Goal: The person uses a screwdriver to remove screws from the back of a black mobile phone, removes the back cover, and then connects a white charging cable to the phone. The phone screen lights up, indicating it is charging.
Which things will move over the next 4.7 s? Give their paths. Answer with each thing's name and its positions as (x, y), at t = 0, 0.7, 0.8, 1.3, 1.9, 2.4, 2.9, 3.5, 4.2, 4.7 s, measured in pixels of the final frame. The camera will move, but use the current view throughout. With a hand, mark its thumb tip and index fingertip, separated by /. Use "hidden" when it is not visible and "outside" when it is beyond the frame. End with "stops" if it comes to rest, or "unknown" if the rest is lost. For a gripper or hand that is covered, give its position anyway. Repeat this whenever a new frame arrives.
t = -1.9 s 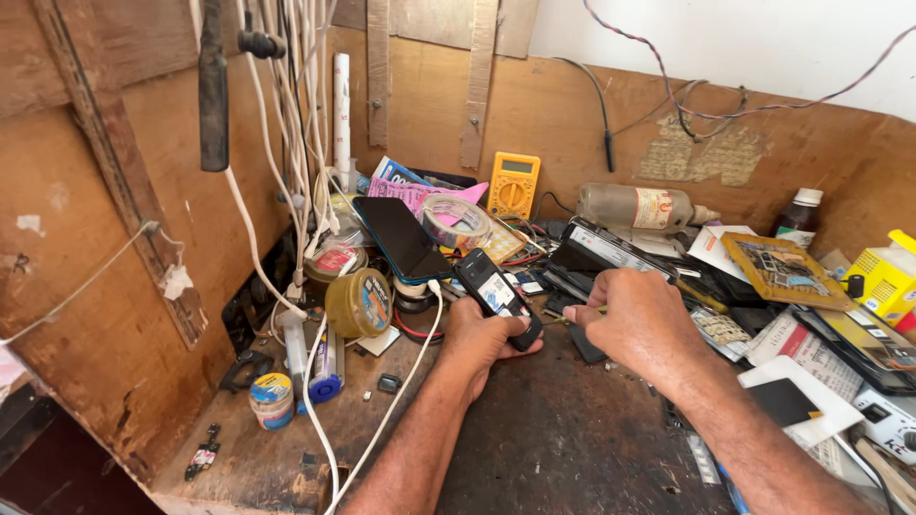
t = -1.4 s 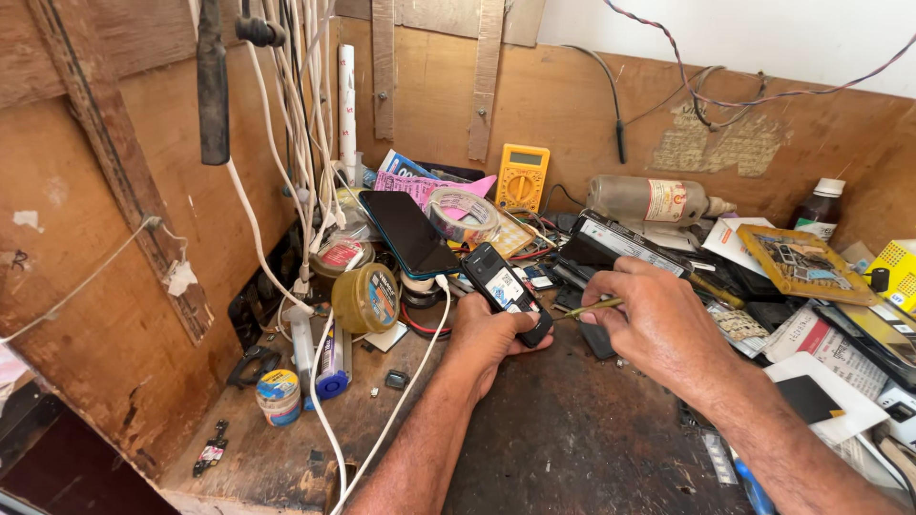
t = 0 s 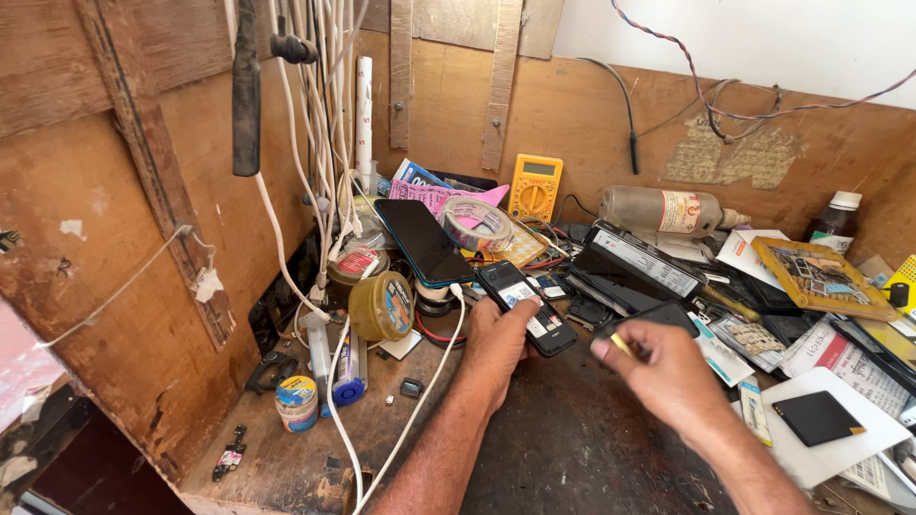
black mobile phone with open back and white labels: (525, 308) (547, 316) (551, 319) (559, 327) stops
small brass-coloured screwdriver with black cap: (624, 348) (632, 347) (643, 335) (621, 322) (621, 323) (621, 325) (625, 328) (617, 329) stops
left hand: (533, 298)/(538, 301) (548, 308)/(548, 302) (554, 314)/(554, 307) (560, 326)/(557, 307) stops
right hand: (600, 353)/(609, 364) (607, 342)/(619, 349) (614, 326)/(623, 345) (587, 314)/(585, 326) (585, 316)/(583, 325) (586, 319)/(588, 323) (592, 318)/(588, 325) (580, 321)/(580, 332) stops

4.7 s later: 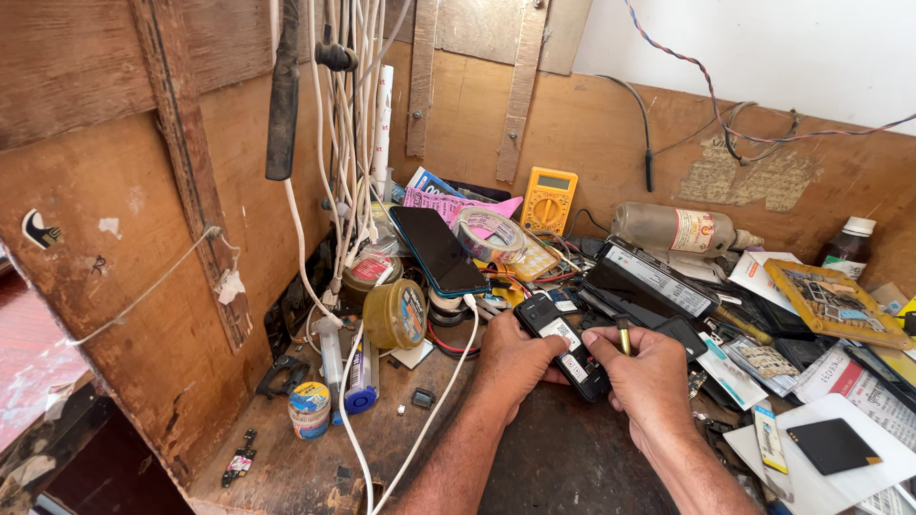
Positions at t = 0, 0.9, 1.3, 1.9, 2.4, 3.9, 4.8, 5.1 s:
small brass-coloured screwdriver with black cap: (625, 343) (624, 346) (631, 359) (644, 316) (636, 324) (627, 331) (621, 328) (615, 324)
left hand: (567, 341)/(562, 327) (565, 342)/(561, 326) (562, 339)/(558, 320) (563, 341)/(549, 312) (562, 347)/(543, 316) stops
right hand: (587, 335)/(586, 342) (590, 336)/(588, 346) (603, 329)/(593, 335) (636, 305)/(633, 301) (631, 322)/(659, 287) (624, 330)/(646, 295) (605, 322)/(633, 313) (605, 330)/(626, 313)

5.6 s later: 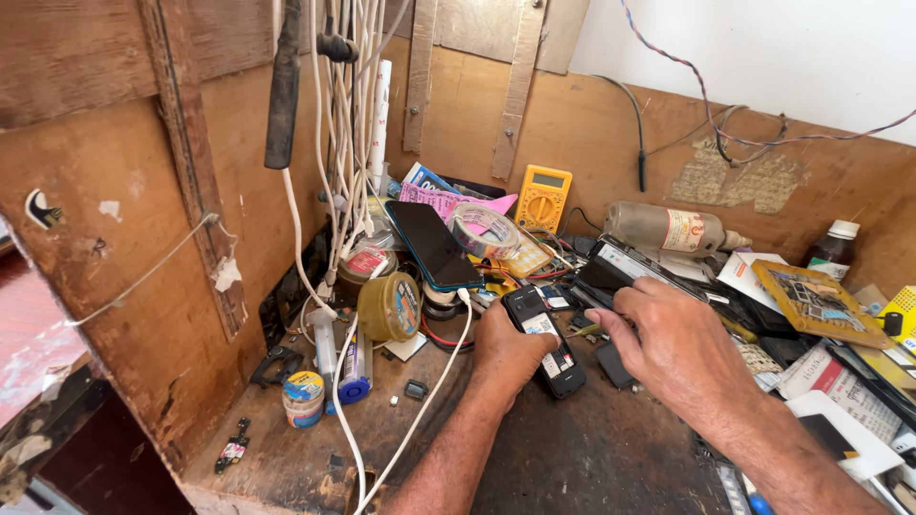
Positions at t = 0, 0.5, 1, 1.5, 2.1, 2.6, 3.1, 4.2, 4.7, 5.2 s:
right hand: (597, 318)/(625, 324) (598, 328)/(614, 312) (601, 329)/(610, 321) (600, 328)/(616, 323) (590, 324)/(618, 329) (597, 328)/(618, 330) (593, 326)/(621, 323) (590, 327)/(616, 328) (592, 326)/(606, 319) (591, 330)/(596, 321)

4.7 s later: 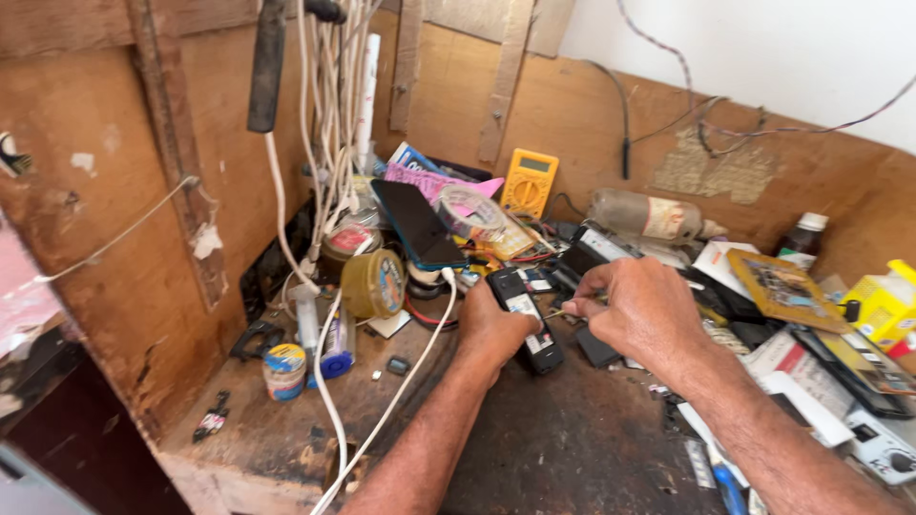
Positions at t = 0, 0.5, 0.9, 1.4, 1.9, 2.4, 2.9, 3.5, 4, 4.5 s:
black mobile phone with open back and white labels: (525, 319) (518, 319) (514, 317) (515, 318) (516, 319) (514, 319) (519, 317) (541, 304) (533, 296) (537, 297)
small brass-coloured screwdriver with black cap: (588, 302) (572, 305) (566, 310) (563, 310) (572, 310) (605, 308) (640, 305) (663, 313) (618, 354) (601, 360)
left hand: (539, 326)/(513, 292) (532, 325)/(513, 289) (530, 327)/(513, 292) (528, 325)/(512, 289) (531, 325)/(513, 288) (530, 326)/(514, 289) (534, 310)/(504, 285) (540, 336)/(544, 290) (535, 327)/(535, 282) (537, 327)/(534, 277)
right hand: (573, 309)/(586, 303) (571, 313)/(576, 305) (571, 310)/(570, 303) (569, 319)/(565, 310) (562, 319)/(571, 310) (555, 314)/(574, 309) (614, 315)/(617, 311) (654, 303)/(641, 313) (591, 352)/(603, 360) (570, 363)/(584, 354)

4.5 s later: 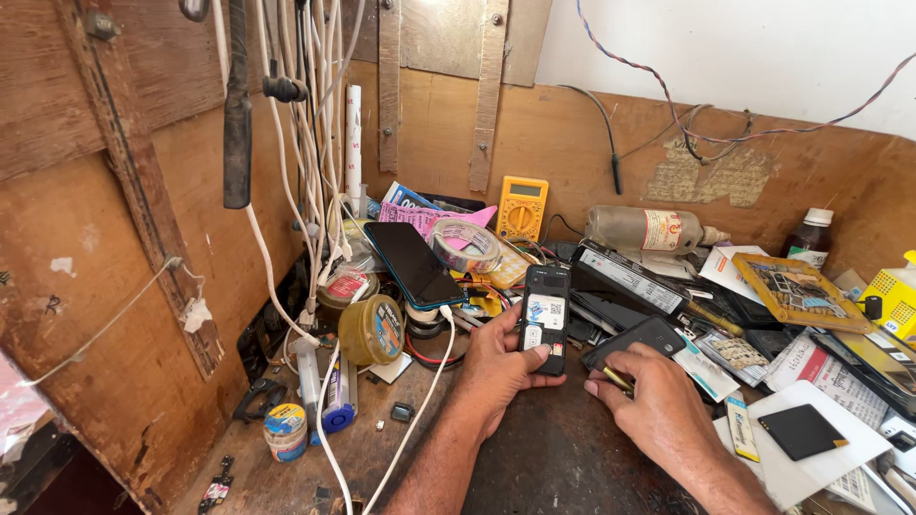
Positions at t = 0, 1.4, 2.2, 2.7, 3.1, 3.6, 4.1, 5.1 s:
black mobile phone with open back and white labels: (544, 320) (566, 357) (568, 367) (568, 367) (571, 365) (578, 358) stops
small brass-coloured screwdriver with black cap: (617, 379) (592, 320) (586, 326) (586, 328) (597, 329) (631, 305) (622, 308) (601, 329)
left hand: (547, 351)/(540, 300) (559, 348)/(563, 345) (561, 354)/(569, 353) (562, 355)/(569, 352) (564, 355)/(568, 356) (561, 355)/(565, 351) stops
right hand: (585, 385)/(600, 374) (573, 325)/(574, 325) (565, 333)/(569, 330) (560, 337)/(566, 334) (568, 338)/(575, 336) (606, 297)/(593, 304) (613, 305)/(617, 283) (610, 321)/(618, 292)

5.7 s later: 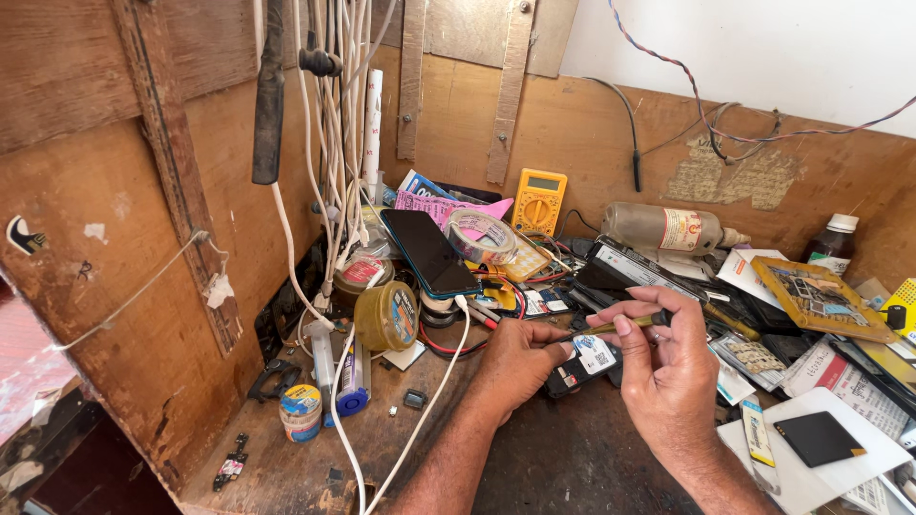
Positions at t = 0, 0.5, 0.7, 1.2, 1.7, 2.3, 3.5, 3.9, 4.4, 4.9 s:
small brass-coloured screwdriver with black cap: (615, 326) (615, 327) (614, 327) (606, 326) (603, 320) stops
right hand: (623, 319)/(636, 290) (622, 320)/(635, 292) (621, 321)/(633, 294) (598, 319)/(615, 311) (602, 314)/(630, 312) (595, 321)/(620, 317) (594, 318)/(617, 319) (592, 318)/(612, 314) stops

